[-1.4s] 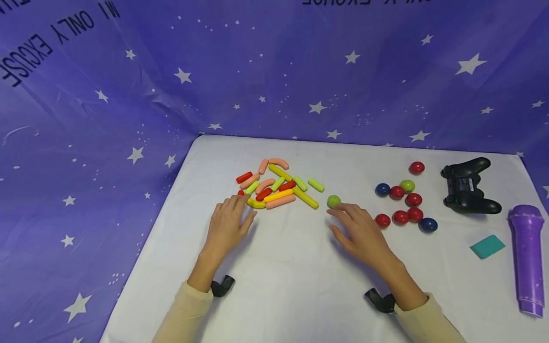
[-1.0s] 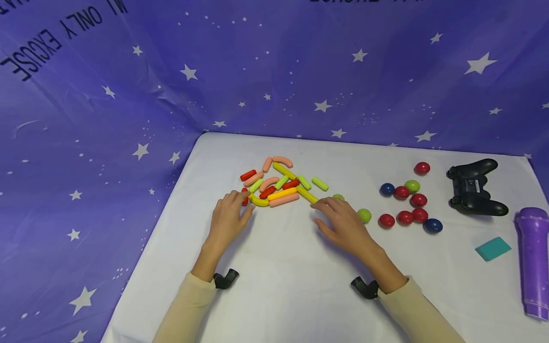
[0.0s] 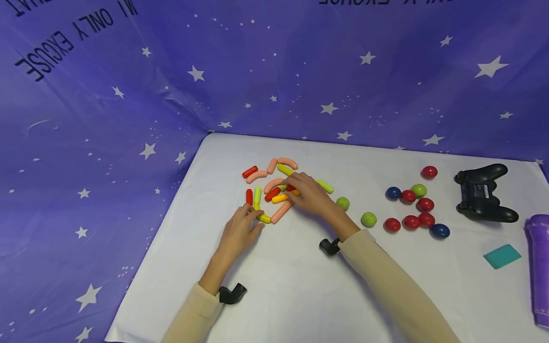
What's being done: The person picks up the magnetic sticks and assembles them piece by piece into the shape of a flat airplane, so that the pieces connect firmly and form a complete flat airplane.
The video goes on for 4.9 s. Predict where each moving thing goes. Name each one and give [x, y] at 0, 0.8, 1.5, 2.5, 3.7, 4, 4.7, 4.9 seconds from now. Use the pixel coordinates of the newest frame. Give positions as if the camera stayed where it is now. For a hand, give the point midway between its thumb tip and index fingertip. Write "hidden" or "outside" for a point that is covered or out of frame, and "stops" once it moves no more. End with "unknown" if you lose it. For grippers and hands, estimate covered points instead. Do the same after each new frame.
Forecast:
yellow curved magnetic stick: [261, 215] [259, 216] [259, 217] [287, 256] stops
pink curved magnetic stick: [273, 184] [271, 186] [276, 175] [302, 229] [300, 225] [303, 222] [307, 225] [308, 224]
left hand: [262, 221] [265, 223] [265, 223] [292, 262] stops
right hand: [282, 190] [270, 183] [274, 177] [299, 232] [297, 228] [303, 224] stops

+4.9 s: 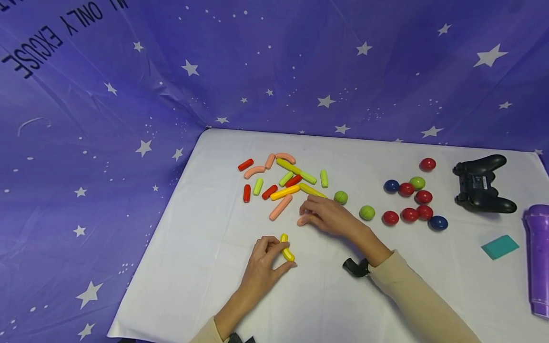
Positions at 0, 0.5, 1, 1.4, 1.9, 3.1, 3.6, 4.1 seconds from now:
short light green magnetic stick: [324, 179] [324, 179] [324, 179] [324, 179] [324, 179] [327, 223] [321, 222] [328, 220]
left hand: [292, 257] [292, 256] [294, 253] [294, 253] [288, 246] [290, 241] stops
right hand: [301, 222] [310, 222] [298, 226] [297, 226] [311, 208] [325, 225] [320, 226] [326, 223]

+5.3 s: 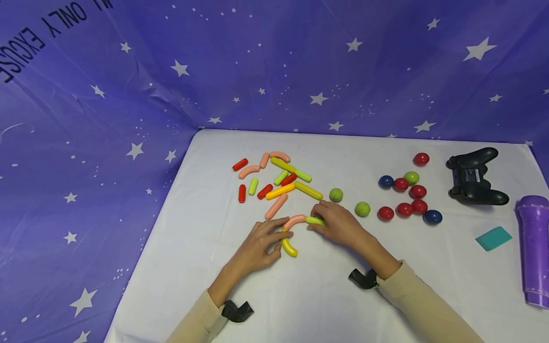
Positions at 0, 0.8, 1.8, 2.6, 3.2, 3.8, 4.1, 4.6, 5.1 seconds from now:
short light green magnetic stick: [304, 176] [302, 175] [315, 175] [313, 251] [316, 244] [317, 243] [313, 247] [310, 250] [311, 251]
left hand: [285, 241] [285, 241] [284, 240] [286, 237] [286, 238] [286, 238] [286, 238] [287, 238] [294, 221]
right hand: [310, 225] [301, 175] [310, 177] [307, 256] [309, 247] [318, 246] [313, 253] [311, 253] [362, 210]

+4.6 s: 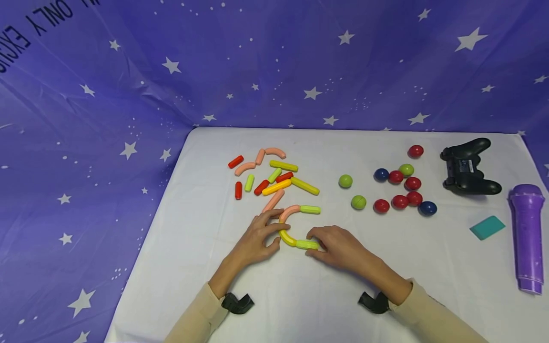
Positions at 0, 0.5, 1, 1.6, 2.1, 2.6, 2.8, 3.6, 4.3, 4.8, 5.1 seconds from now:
green magnetic ball: [359, 203] [358, 202] [337, 212] [328, 211] stops
green magnetic ball: [345, 181] [345, 181] [345, 181] [345, 181] [346, 184] [350, 227] [335, 246] [327, 246] stops
left hand: [283, 234] [290, 217] [310, 212] [310, 212] [309, 213] [299, 232] [301, 250] [300, 247] [300, 248] [263, 189] [264, 189]
right hand: [308, 248] [358, 204] [337, 213] [328, 212] [342, 186] [347, 229] [334, 247] [325, 250] [325, 250] [346, 220] [346, 213]

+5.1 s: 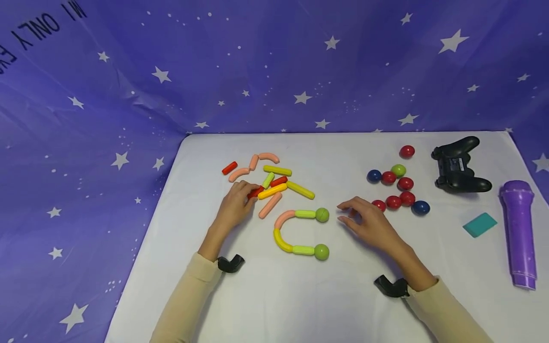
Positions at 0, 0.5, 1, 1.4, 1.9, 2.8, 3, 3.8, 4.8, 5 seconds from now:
short red magnetic stick: [256, 192] [251, 188] [276, 187] [314, 189] [321, 190] [325, 200] stops
red magnetic ball: [378, 206] [378, 206] [378, 206] [378, 206] [378, 206] [378, 206] [378, 206] [331, 187] stops
left hand: [257, 194] [253, 188] [275, 190] [313, 187] [321, 189] [324, 199] stops
right hand: [340, 216] [332, 218] [327, 219] [327, 219] [327, 219] [363, 208] [376, 208] [331, 188] [328, 186] [328, 183]

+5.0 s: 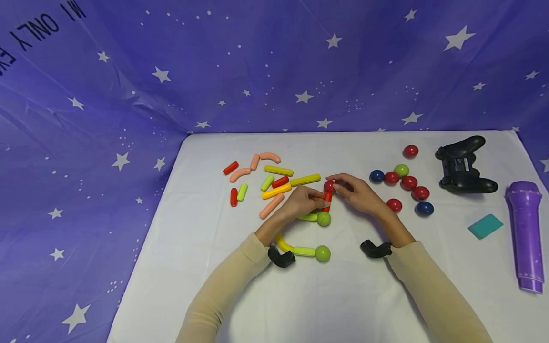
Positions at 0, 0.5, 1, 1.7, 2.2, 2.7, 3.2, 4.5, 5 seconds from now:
pink curved magnetic stick: [271, 155] [271, 155] [271, 155] [276, 156] [274, 151] [331, 162] [334, 169] stops
left hand: [327, 202] [328, 202] [307, 181] [271, 158] [278, 154] [330, 165] [336, 171] stops
right hand: [329, 184] [329, 184] [330, 185] [323, 209] [323, 208] [322, 208] [322, 207] [383, 203] [365, 185]

